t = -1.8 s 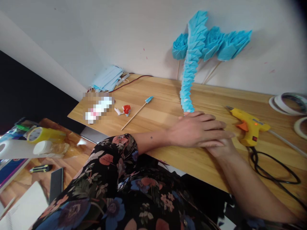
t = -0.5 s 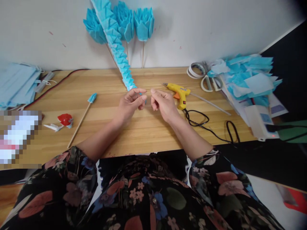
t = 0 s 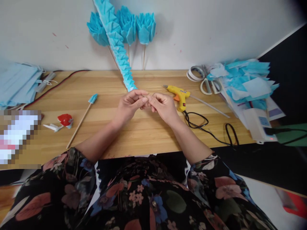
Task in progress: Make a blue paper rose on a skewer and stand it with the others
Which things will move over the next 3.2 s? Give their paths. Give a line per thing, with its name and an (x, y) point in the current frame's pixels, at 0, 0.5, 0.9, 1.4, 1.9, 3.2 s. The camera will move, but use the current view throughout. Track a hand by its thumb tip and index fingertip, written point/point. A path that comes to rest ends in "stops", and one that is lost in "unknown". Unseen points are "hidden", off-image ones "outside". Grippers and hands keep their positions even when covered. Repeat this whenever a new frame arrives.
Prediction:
left hand: (149, 98)/(147, 96) (152, 102)/(141, 103) (151, 102)/(140, 104) (149, 98)/(141, 104) (139, 83)/(143, 102) (147, 98)/(142, 104)
right hand: (147, 95)/(152, 108) (141, 99)/(150, 110) (143, 101)/(148, 109) (142, 98)/(149, 112) (145, 95)/(149, 111) (159, 85)/(147, 93)

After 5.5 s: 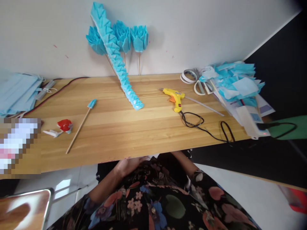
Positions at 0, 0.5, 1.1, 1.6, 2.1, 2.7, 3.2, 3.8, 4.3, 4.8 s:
yellow hot glue gun: (176, 96) (176, 96) (176, 96) (173, 97) (200, 85) (186, 94) (177, 103) (164, 108) (165, 104) (173, 89)
wooden skewer with blue paper bud: (82, 125) (82, 125) (82, 125) (82, 125) (82, 125) (87, 113) (129, 86) (128, 93) (129, 95) (126, 93)

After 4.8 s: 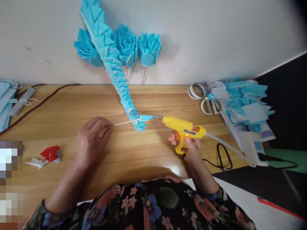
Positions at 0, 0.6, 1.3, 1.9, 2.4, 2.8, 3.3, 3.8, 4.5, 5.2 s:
yellow hot glue gun: (186, 129) (188, 126) (189, 126) (185, 129) (179, 134) (177, 134) (178, 134) (181, 131) (175, 133) (162, 138)
wooden skewer with blue paper bud: (128, 122) (132, 115) (140, 115) (138, 112) (136, 113) (134, 115) (134, 114) (135, 112) (133, 110) (124, 114)
left hand: (110, 125)/(111, 130) (111, 124)/(113, 127) (114, 126)/(117, 129) (113, 126)/(115, 128) (115, 127)/(117, 129) (114, 128)/(117, 129) (115, 127)/(117, 129) (114, 127)/(116, 128) (110, 125)/(113, 127) (115, 127)/(118, 129)
right hand: (184, 136)/(173, 137) (187, 134)/(174, 136) (188, 134)/(175, 134) (183, 138)/(172, 137) (175, 144)/(167, 143) (173, 144)/(166, 143) (173, 143)/(167, 144) (175, 141)/(169, 143) (173, 142)/(167, 144) (162, 147)/(162, 151)

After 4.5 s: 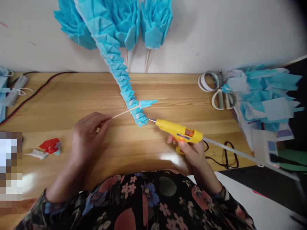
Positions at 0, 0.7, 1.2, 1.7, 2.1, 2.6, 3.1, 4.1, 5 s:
yellow hot glue gun: (181, 132) (166, 136) (164, 136) (167, 135) (169, 134) (166, 134) (171, 131) (171, 131) (195, 114)
wooden skewer with blue paper bud: (127, 111) (131, 111) (143, 111) (146, 112) (146, 113) (146, 113) (146, 115) (146, 115) (142, 113)
left hand: (109, 120)/(112, 122) (114, 122)/(117, 124) (128, 124)/(133, 125) (129, 125)/(133, 126) (130, 126)/(133, 126) (130, 126)/(132, 127) (130, 127)/(132, 127) (130, 127)/(133, 127) (128, 127)/(131, 128)
right hand: (176, 140)/(170, 142) (164, 145)/(164, 148) (162, 144)/(163, 149) unknown

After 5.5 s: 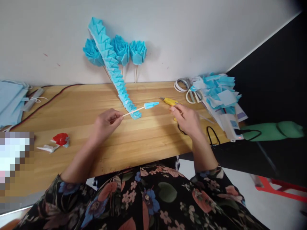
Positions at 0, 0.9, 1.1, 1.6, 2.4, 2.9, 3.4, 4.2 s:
wooden skewer with blue paper bud: (135, 111) (126, 126) (126, 127) (126, 127) stops
left hand: (123, 117)/(122, 118) (114, 131)/(115, 131) (113, 132)/(115, 130) (114, 132)/(116, 131) (112, 133)/(116, 130) (111, 132)/(116, 129) stops
right hand: (172, 108)/(171, 112) (149, 115)/(147, 113) (147, 119)/(147, 116) (143, 117)/(143, 117) (145, 120)/(140, 117) (143, 121)/(139, 118) (142, 121)/(138, 118) (140, 123)/(137, 120)

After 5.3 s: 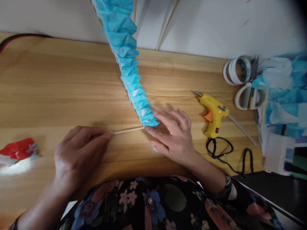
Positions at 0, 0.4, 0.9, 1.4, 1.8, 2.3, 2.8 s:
wooden skewer with blue paper bud: (128, 130) (126, 130) (126, 130) (126, 129) (125, 129) (126, 129) (124, 122)
left hand: (102, 138)/(110, 137) (104, 136)/(111, 136) (104, 136)/(110, 135) (108, 136)/(112, 132) (112, 135)/(114, 130) (111, 133)/(113, 128) (108, 127)/(109, 126)
right hand: (149, 138)/(146, 130) (161, 135)/(154, 126) (163, 132)/(155, 121) (173, 125)/(164, 116) (156, 132)/(150, 127) (168, 128)/(161, 113) (176, 121)/(168, 111)

